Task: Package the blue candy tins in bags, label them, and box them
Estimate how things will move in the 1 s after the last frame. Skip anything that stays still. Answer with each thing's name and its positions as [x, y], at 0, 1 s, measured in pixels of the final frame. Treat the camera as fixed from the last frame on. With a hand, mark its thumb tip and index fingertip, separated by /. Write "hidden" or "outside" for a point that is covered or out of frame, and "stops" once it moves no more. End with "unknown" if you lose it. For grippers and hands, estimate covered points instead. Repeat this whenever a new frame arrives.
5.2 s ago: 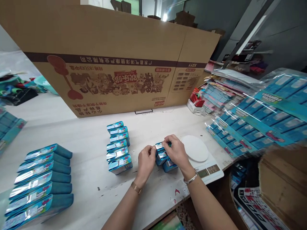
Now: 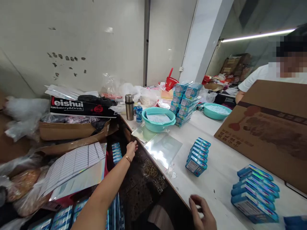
left hand: [136, 140]/[136, 141] [142, 126]/[142, 127]
right hand: [185, 192]/[186, 190] [145, 137]/[146, 135]

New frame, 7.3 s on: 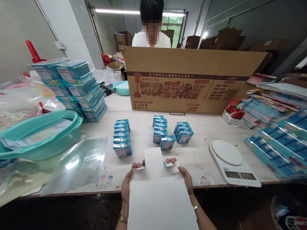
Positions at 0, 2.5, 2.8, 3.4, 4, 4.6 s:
white and blue cardboard display box: [159, 195] [159, 187] [155, 185] [156, 193] [138, 171] [149, 190]
stack of flat white box blanks: [159, 197] [162, 200] [156, 197] [155, 208] [99, 191] [80, 174]
left hand: [134, 168]/[138, 167] [148, 165]/[144, 151] [136, 169]/[134, 156] [137, 170]/[139, 167] [101, 173]/[106, 171] [70, 161]/[68, 159]
right hand: [176, 165]/[167, 161] [167, 166]/[165, 162] [164, 168]/[164, 156] [167, 167]/[162, 158] [160, 154]/[160, 148] [159, 167]/[160, 167]

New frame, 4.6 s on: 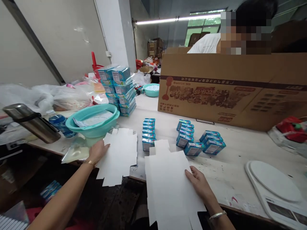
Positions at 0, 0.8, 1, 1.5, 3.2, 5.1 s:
white and blue cardboard display box: [170, 188] [180, 198] [182, 198] [182, 197] [166, 191] [183, 156]
left hand: [110, 144]/[108, 142] [164, 169]/[165, 159] [170, 162]/[172, 161] [170, 155]/[164, 147] [175, 163]/[173, 154] unknown
right hand: [183, 170]/[183, 171] [199, 175]/[195, 165] [194, 166]/[192, 168] [187, 157]/[187, 153] [182, 163]/[179, 161] [186, 179]/[186, 162]

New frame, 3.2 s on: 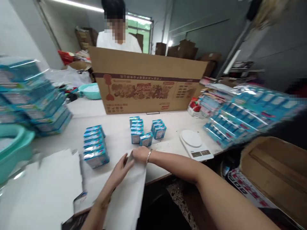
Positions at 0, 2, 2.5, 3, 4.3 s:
white and blue cardboard display box: [127, 195] [138, 152] [136, 153] [133, 155] [136, 194]
right hand: [138, 158]/[136, 158] [144, 171]/[143, 155] unknown

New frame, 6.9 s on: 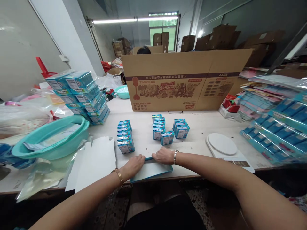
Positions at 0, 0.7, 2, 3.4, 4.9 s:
white and blue cardboard display box: [151, 169] [152, 170] [159, 166] [160, 158] [165, 160]
three blue candy tins: [162, 134] [162, 134] [160, 132] [158, 163] [164, 157]
left hand: [139, 161]/[143, 163] [141, 162]/[144, 163] [159, 143]/[148, 125] [161, 181]/[148, 165] [167, 176]/[154, 154]
right hand: [157, 157]/[157, 158] [157, 155]/[156, 156] [162, 140]/[162, 122] [165, 173]/[153, 157] [160, 131]/[152, 115]

